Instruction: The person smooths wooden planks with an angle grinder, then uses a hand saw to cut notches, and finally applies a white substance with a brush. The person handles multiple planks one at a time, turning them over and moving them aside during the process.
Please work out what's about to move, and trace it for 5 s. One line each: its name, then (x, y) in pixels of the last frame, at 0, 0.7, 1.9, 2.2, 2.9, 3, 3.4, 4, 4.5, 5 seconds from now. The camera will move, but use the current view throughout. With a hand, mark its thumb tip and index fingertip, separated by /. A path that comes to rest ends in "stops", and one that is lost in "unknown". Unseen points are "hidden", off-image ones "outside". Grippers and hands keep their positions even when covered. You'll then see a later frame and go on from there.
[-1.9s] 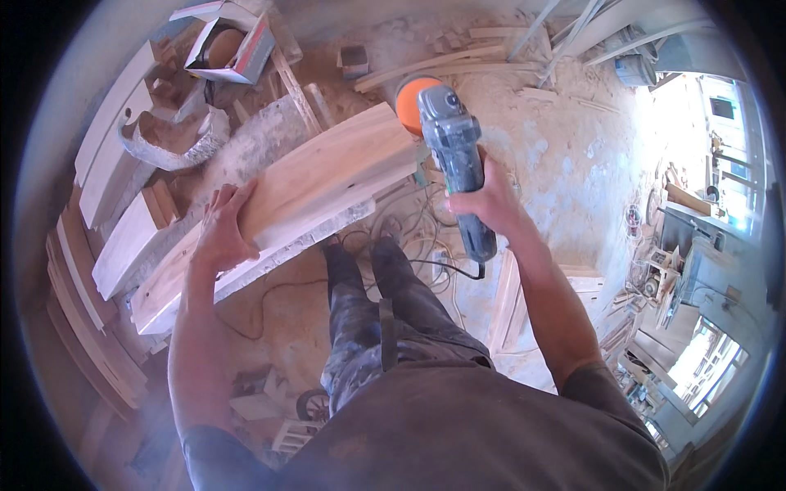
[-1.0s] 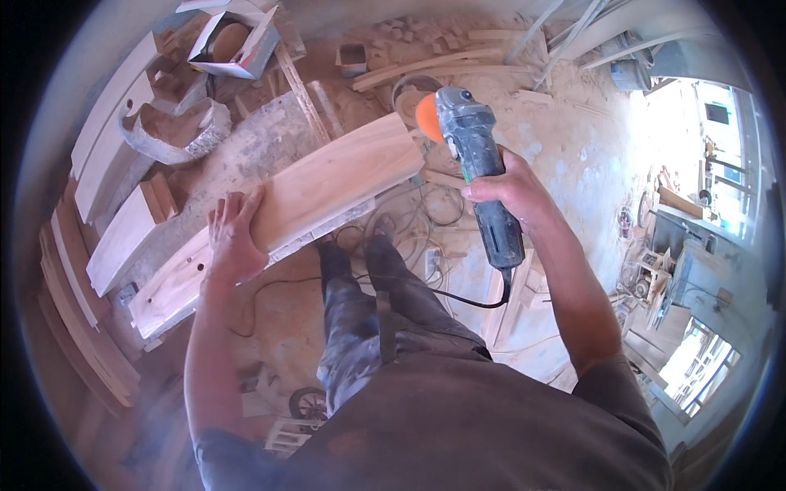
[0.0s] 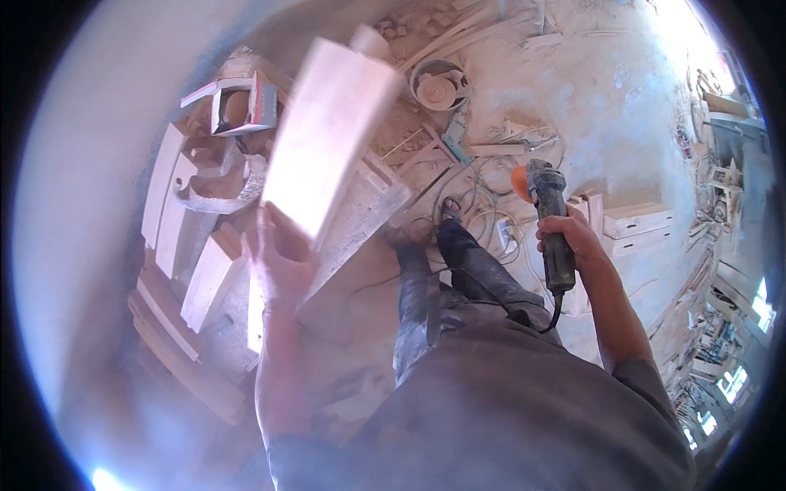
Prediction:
angle grinder with orange disc: (550, 221) (549, 199) (470, 155) (468, 147) (469, 123) (476, 131) (476, 157) (490, 174) stops
wooden plank with two round holes: (301, 184) (322, 221) (327, 217) (325, 216) (323, 212) (327, 214) (330, 222) (337, 230) stops
left hand: (304, 247)/(264, 203) (240, 268)/(244, 252) (353, 223)/(324, 172) (349, 223)/(325, 171) (345, 219)/(320, 167) (347, 220)/(323, 170) (352, 213)/(333, 173) (361, 224)/(349, 190) (364, 224)/(348, 187) (357, 220)/(345, 187)
right hand: (544, 222)/(543, 214) (541, 210)/(540, 194) (472, 195)/(475, 151) (474, 187)/(473, 142) (464, 156)/(465, 122) (470, 160)/(471, 129) (467, 183)/(468, 152) (479, 199)/(483, 168) stops

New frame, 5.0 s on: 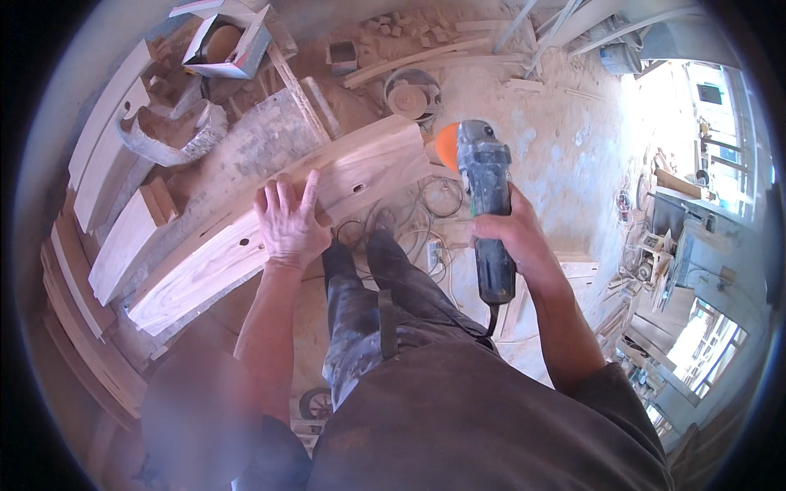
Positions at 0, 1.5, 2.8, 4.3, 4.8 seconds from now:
angle grinder with orange disc: (488, 200) (460, 164) (519, 207) (491, 278) (362, 372)
wooden plank with two round holes: (285, 214) (279, 193) (213, 215) stops
left hand: (313, 211)/(314, 169) (299, 205)/(296, 137) (250, 260)/(253, 254) (263, 432)/(267, 428) (172, 407)/(163, 403)
right hand: (472, 222)/(477, 191) (452, 202)/(456, 162) (521, 210)/(513, 207) (497, 268)/(474, 265) (361, 373)/(359, 361)

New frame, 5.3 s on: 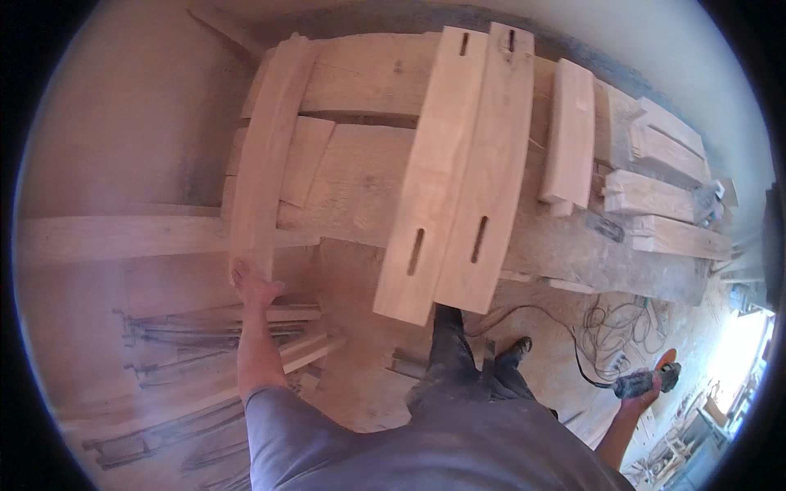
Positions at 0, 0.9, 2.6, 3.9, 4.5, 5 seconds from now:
angle grinder with orange disc: (647, 381) (614, 355) (630, 358) (645, 234) (650, 232) (662, 222)
long wooden plank with tenons: (264, 157) (298, 157) (472, 171) (486, 174) stops
left hand: (277, 288)/(245, 258) (349, 246)/(292, 220) (551, 202)/(580, 169) (566, 186)/(585, 144) stops
right hand: (656, 375)/(650, 371) (612, 353)/(608, 350) (613, 360)/(626, 356) (636, 255)/(642, 233) (641, 253)/(644, 230) (655, 237)/(658, 217)

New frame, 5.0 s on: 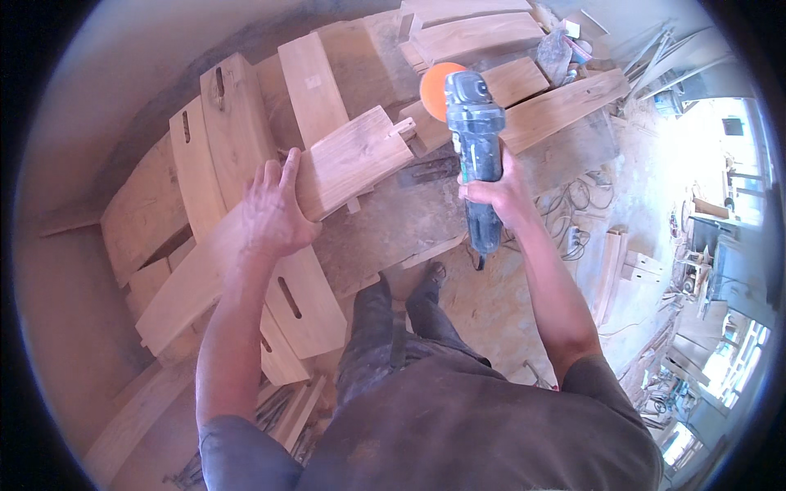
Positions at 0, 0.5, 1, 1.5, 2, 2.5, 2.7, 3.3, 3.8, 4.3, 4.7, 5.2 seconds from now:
angle grinder with orange disc: (475, 153) (486, 201) (487, 213) (489, 213) (482, 208) (480, 207) (482, 217) (468, 186) (471, 185) (458, 183) (466, 185) (483, 197)
long wooden plank with tenons: (270, 221) (280, 243) (277, 246) (277, 245) (278, 245) (279, 244) (279, 243) (272, 219) (274, 217) (275, 216) (273, 219) (271, 236)
left hand: (304, 215)/(291, 149) (318, 232)/(319, 186) (320, 232)/(322, 186) (321, 232)/(320, 184) (320, 229)/(316, 180) (322, 229)/(315, 181) (323, 228)/(313, 180) (307, 220)/(302, 154) (308, 223)/(301, 153) (306, 220)/(302, 152) (309, 220)/(300, 153) (313, 225)/(309, 166)
right hand: (466, 190)/(469, 148) (478, 236)/(483, 191) (471, 249)/(478, 207) (471, 245)/(480, 207) (467, 242)/(474, 206) (464, 239)/(472, 203) (466, 248)/(471, 208) (456, 231)/(462, 188) (457, 225)/(466, 186) (451, 227)/(459, 189) (459, 229)/(463, 185) (480, 230)/(476, 190)

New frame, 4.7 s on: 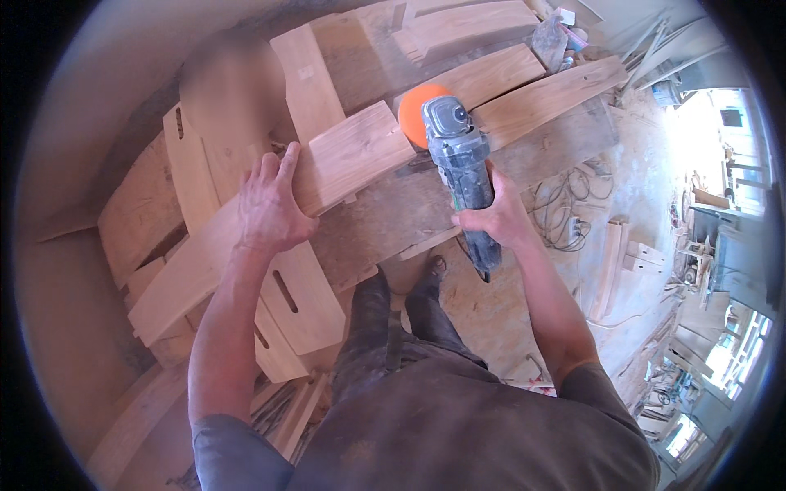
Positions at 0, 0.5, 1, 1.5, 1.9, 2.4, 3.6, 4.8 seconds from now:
angle grinder with orange disc: (463, 172) (481, 181) (542, 218) (553, 267) (565, 268) (539, 250) (438, 219) (472, 219)
long wooden plank with tenons: (267, 211) (265, 229) (270, 255) (264, 310) (219, 269) (232, 245) (261, 277) (260, 292)
left hand: (304, 212)/(293, 144) (308, 216)/(302, 157) (323, 257)/(341, 201) (313, 361)/(329, 325) (287, 371)/(237, 362) (239, 372)/(197, 345) (308, 259)/(285, 201) (316, 266)/(291, 214)
right hand: (457, 217)/(460, 172) (478, 215)/(473, 175) (538, 240)/(537, 214) (551, 277)/(548, 263) (562, 277)/(558, 265) (540, 261)/(537, 246) (440, 270)/(444, 220) (465, 264)/(466, 208)

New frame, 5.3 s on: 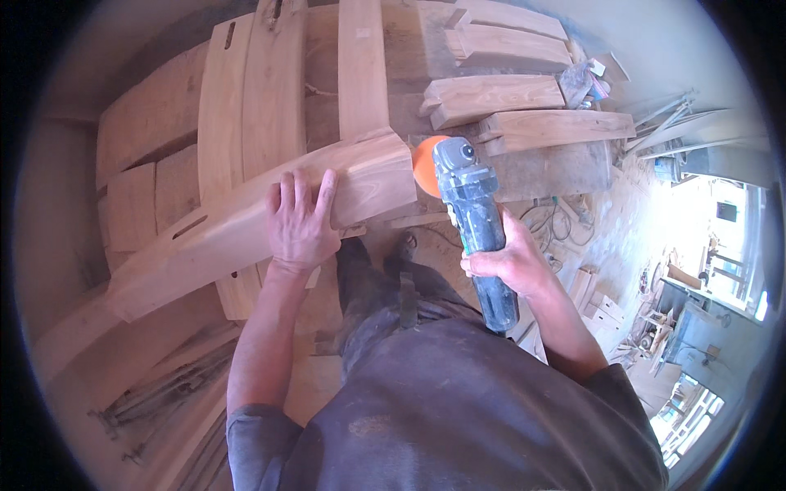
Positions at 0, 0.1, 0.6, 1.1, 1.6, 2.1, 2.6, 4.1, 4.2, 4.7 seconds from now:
angle grinder with orange disc: (474, 221) (476, 225) (479, 231) (483, 227) (474, 224) (486, 226) (442, 192) (494, 189) (487, 198) (496, 232)
long wooden plank with tenons: (264, 221) (262, 223) (263, 221) (263, 220) (263, 221) (256, 215) (258, 199) (241, 205) stops
left hand: (323, 216)/(328, 170) (323, 217)/(328, 170) (319, 216)/(325, 169) (317, 217)/(325, 167) (320, 214)/(326, 168) (316, 206)/(315, 141) (310, 198)/(309, 129) (429, 225)/(414, 202) (472, 210)/(478, 213) (496, 237)/(505, 240)
right hand: (468, 263)/(466, 217) (471, 266)/(470, 219) (469, 272)/(471, 222) (471, 266)/(476, 220) (466, 264)/(470, 224) (473, 267)/(482, 221) (437, 237)/(447, 192) (488, 217)/(488, 187) (485, 227)/(481, 190) (508, 276)/(485, 235)

